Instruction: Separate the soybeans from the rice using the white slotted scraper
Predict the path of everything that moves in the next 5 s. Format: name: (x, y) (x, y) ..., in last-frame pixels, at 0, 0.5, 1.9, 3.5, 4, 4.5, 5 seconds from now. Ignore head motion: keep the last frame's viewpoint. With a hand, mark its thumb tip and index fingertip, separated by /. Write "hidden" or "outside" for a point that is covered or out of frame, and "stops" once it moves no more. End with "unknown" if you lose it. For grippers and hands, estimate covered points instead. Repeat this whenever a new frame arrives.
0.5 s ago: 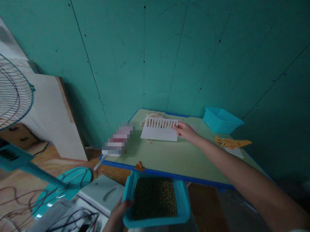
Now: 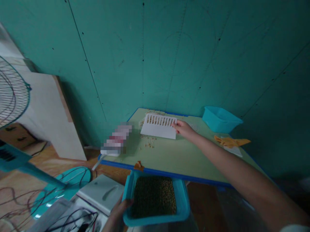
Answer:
white slotted scraper: (159, 126) (155, 136) (168, 155) (152, 149) (169, 130) (166, 134) (160, 125)
teal basket of beans: (155, 198) (152, 197) (159, 199) hidden (143, 206) (149, 202) (147, 203)
left hand: (130, 199)/(132, 193) (127, 196)/(132, 185) (135, 195)/(138, 192) unknown
right hand: (170, 124)/(171, 127) (168, 131)/(170, 135) (181, 150)/(182, 154) (165, 142)/(167, 144) (179, 128)/(181, 130) (177, 131)/(178, 133) (170, 123)/(170, 125)

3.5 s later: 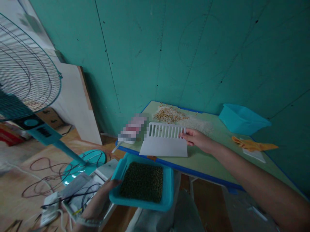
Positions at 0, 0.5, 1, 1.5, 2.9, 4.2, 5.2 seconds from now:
white slotted scraper: (165, 140) (183, 124) (179, 128) (173, 118) (164, 126) (166, 139) (170, 146)
teal basket of beans: hidden (153, 191) (159, 189) (157, 189) (153, 186) (158, 183) (166, 181)
right hand: (179, 135)/(180, 137) (194, 123)/(195, 125) (191, 126)/(192, 128) (184, 117)/(183, 119) (175, 122)/(175, 124) (178, 134)/(179, 137) (182, 148)/(183, 148)

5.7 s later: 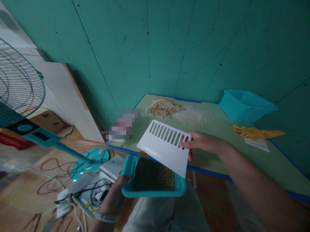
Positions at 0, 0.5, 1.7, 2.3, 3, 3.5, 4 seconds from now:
white slotted scraper: (165, 146) (157, 142) (148, 146) (179, 120) (179, 127) (176, 134) (179, 144)
teal basket of beans: (154, 177) (133, 177) (133, 177) (155, 186) (158, 183) (162, 184) (163, 184)
left hand: (131, 173)/(134, 162) (111, 178)/(116, 169) (110, 178)/(117, 167) (131, 180)/(136, 168) (134, 178)/(138, 167) (138, 178)/(143, 171) (138, 178)/(143, 171)
right hand: (179, 147)/(179, 147) (171, 141)/(171, 147) (165, 148)/(167, 151) (193, 112)/(193, 115) (190, 118)/(191, 120) (188, 131)/(188, 129) (194, 143)/(190, 140)

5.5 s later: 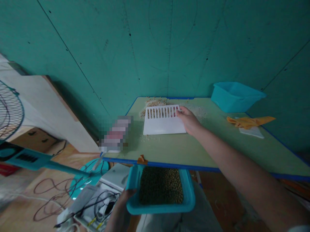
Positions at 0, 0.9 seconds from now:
white slotted scraper: (164, 121) (161, 128)
teal basket of beans: (161, 189) (153, 191)
left hand: (137, 187)/(139, 174) (128, 190)/(131, 177)
right hand: (175, 111)/(174, 109) (171, 118)/(170, 115)

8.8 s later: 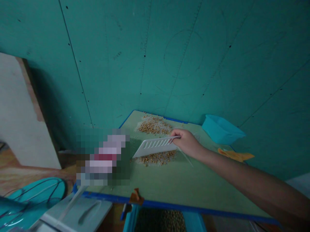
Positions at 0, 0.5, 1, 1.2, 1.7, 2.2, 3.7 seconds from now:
white slotted scraper: (156, 146) (161, 140) (163, 157) (161, 161) (164, 177) (165, 188) (196, 157)
small heap of soybeans and rice: (156, 158) (165, 164) stops
right hand: (171, 141)/(170, 142) (178, 137)/(175, 137) (181, 159)/(170, 155) (181, 162)/(169, 158) (188, 175)/(174, 171) (192, 186)/(177, 183) (214, 160)/(206, 153)

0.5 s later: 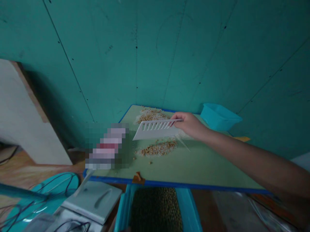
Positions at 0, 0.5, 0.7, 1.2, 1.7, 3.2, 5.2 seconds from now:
white slotted scraper: (156, 130) (158, 144) (157, 147) (159, 160) (160, 168) (190, 142) (188, 164)
teal basket of beans: hidden (158, 222) (157, 221) (154, 219) (150, 217) (163, 222) (166, 224)
right hand: (172, 125)/(170, 125) (175, 144)/(165, 141) (175, 147)/(164, 144) (181, 157)/(169, 155) (184, 165)/(171, 163) (206, 143)/(199, 138) (210, 165)/(198, 160)

